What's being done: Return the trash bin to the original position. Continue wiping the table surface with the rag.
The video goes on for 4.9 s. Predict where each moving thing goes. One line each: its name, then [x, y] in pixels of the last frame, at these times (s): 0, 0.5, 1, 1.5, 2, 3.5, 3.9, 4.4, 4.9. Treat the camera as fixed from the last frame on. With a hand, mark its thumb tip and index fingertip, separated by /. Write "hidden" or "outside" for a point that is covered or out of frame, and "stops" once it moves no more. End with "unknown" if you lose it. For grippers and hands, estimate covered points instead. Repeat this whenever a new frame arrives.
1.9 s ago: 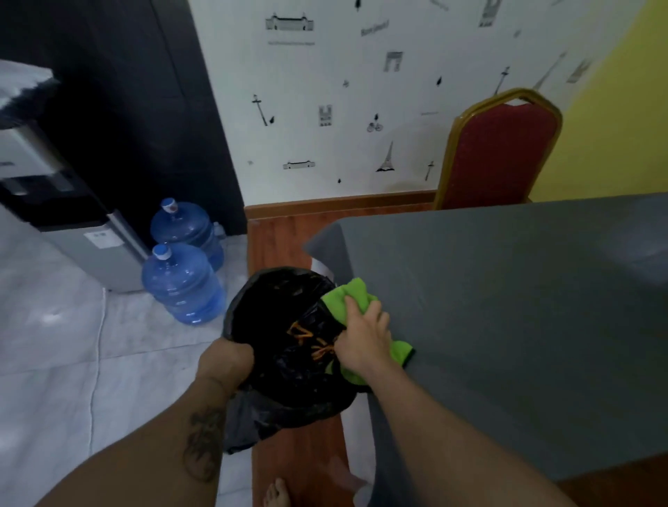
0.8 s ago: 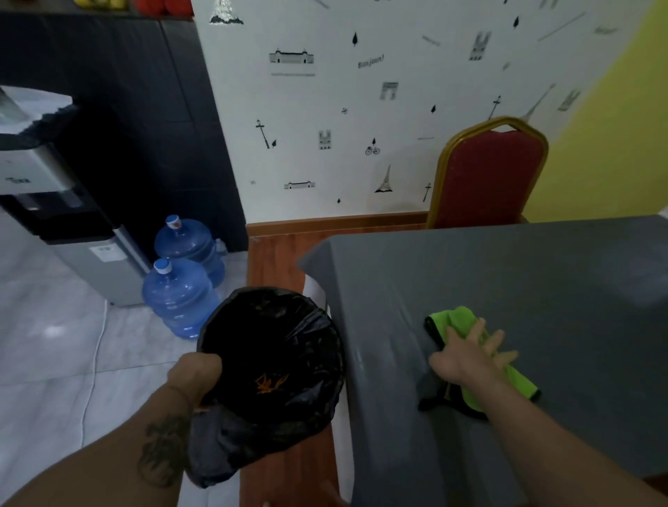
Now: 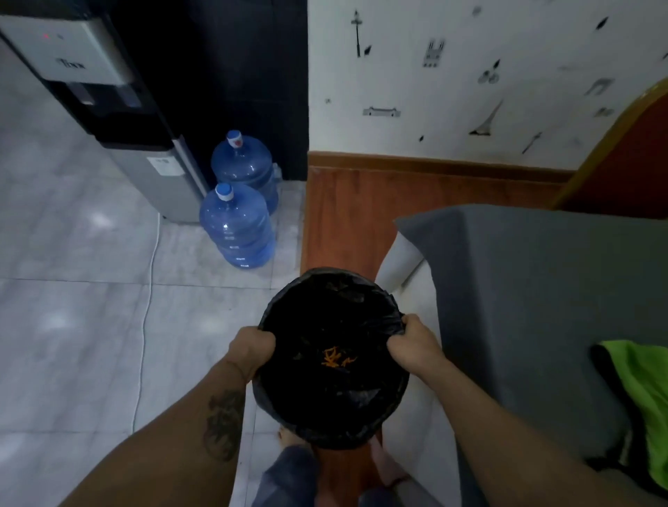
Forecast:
black lined trash bin: [331, 358] [341, 363] [345, 357] [358, 373] stops
green rag with black trim: [639, 402] [639, 402] [639, 402] [639, 402] [639, 402] [556, 310] [543, 296] outside [576, 261]
orange food scraps: [336, 359] [345, 369] [346, 364] [348, 366] [348, 366] [348, 366] hidden hidden hidden
left hand: [265, 343]/[264, 348] [312, 353]/[315, 349] [321, 345]/[318, 347] [336, 318]/[341, 319] [480, 290]/[476, 290] [507, 314]/[485, 278] [505, 313]/[485, 278] [589, 289]/[548, 263] [587, 291]/[544, 266]
right hand: [392, 336]/[395, 324] [378, 358]/[383, 350] [382, 365]/[377, 353] [389, 336]/[385, 321] [590, 334]/[585, 309] [581, 324]/[560, 285] [574, 308]/[562, 268] outside [609, 280]/[587, 246]

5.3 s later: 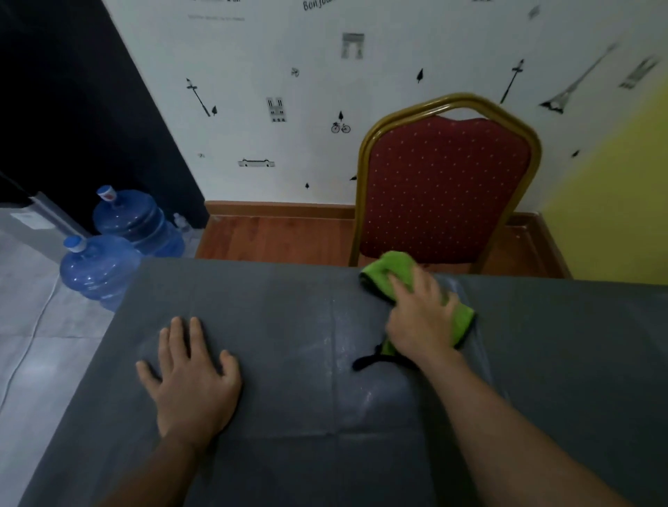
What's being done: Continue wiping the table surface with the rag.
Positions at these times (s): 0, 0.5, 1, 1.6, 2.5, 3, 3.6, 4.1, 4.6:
green rag with black trim: [413, 305] [366, 327] [435, 407] [250, 501] outside outside outside outside outside
left hand: [224, 355]/[193, 325] [223, 353]/[193, 324] [219, 355]/[193, 323] [140, 503]/[134, 441] [135, 503]/[132, 441] [136, 504]/[134, 442] outside/[317, 493] outside/[313, 492] outside/[314, 493]
right hand: [397, 311]/[392, 267] [348, 335]/[344, 295] [402, 440]/[412, 387] outside outside outside outside outside outside

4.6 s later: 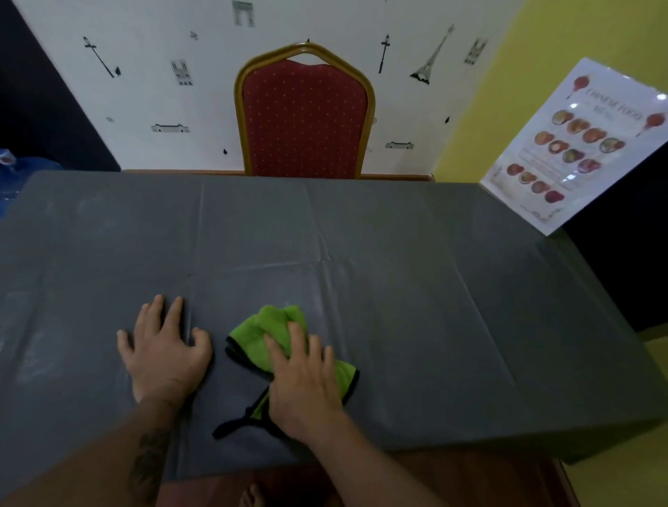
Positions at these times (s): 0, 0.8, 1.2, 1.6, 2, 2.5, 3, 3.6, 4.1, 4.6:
green rag with black trim: [289, 361] [292, 316] [305, 315] [391, 245] [326, 271] [390, 224] [309, 214] [417, 194] [392, 214] [410, 234]
left hand: [196, 331]/[178, 305] [206, 282]/[199, 267] [218, 267]/[200, 251] [221, 269]/[198, 254] [222, 269]/[199, 253] [234, 240]/[218, 237] [260, 230]/[236, 214] [263, 226]/[235, 212] [262, 227]/[237, 214] [263, 228]/[239, 216]
right hand: [278, 399]/[272, 349] [255, 344]/[267, 285] [288, 330]/[279, 298] [385, 243]/[385, 214] [302, 295]/[293, 272] [377, 226]/[376, 208] [291, 224]/[289, 197] [407, 199]/[413, 182] [387, 223]/[379, 204] [403, 237]/[402, 211]

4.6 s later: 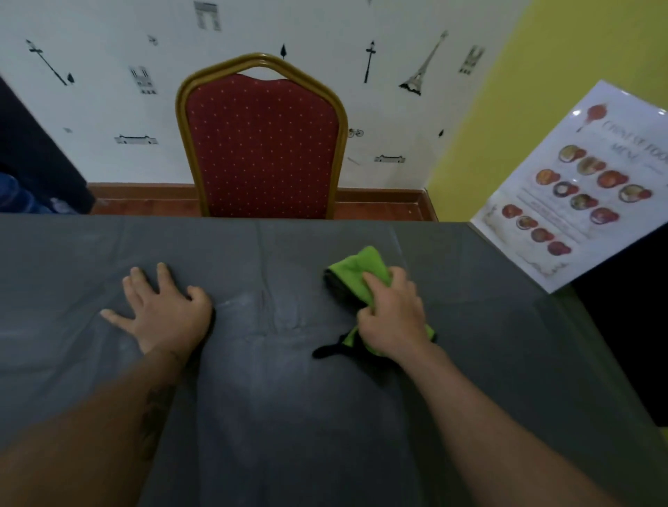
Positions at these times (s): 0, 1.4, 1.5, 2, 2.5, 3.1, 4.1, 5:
green rag with black trim: [376, 301] [449, 454] [504, 478] [471, 427] [567, 408] [494, 388] [414, 336] [380, 287]
left hand: [190, 291]/[164, 272] [336, 392]/[324, 344] [337, 392]/[324, 343] [375, 378]/[362, 336] [408, 371]/[380, 333] [406, 371]/[380, 332] [323, 321]/[308, 292] [321, 317]/[307, 288]
right hand: [365, 307]/[367, 270] [428, 469]/[438, 426] [484, 475]/[499, 436] [435, 442]/[439, 380] [560, 421]/[544, 374] [482, 406]/[464, 354] [389, 352]/[376, 310] [358, 292]/[350, 257]

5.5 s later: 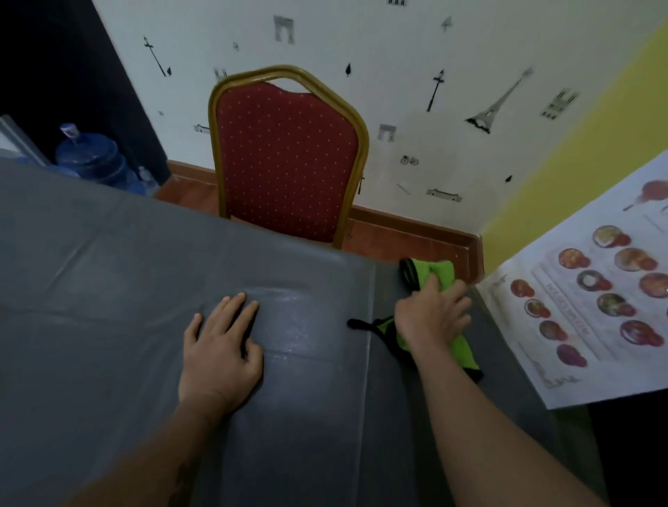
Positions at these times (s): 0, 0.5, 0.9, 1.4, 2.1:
green rag with black trim: [436, 314] [419, 324] [431, 426] outside outside
left hand: [250, 342]/[251, 304] [250, 342]/[251, 306] [251, 342]/[250, 307] [267, 474]/[277, 416] outside/[423, 483]
right hand: [415, 299]/[429, 283] [403, 316]/[417, 288] [413, 410]/[432, 380] outside/[377, 496] outside

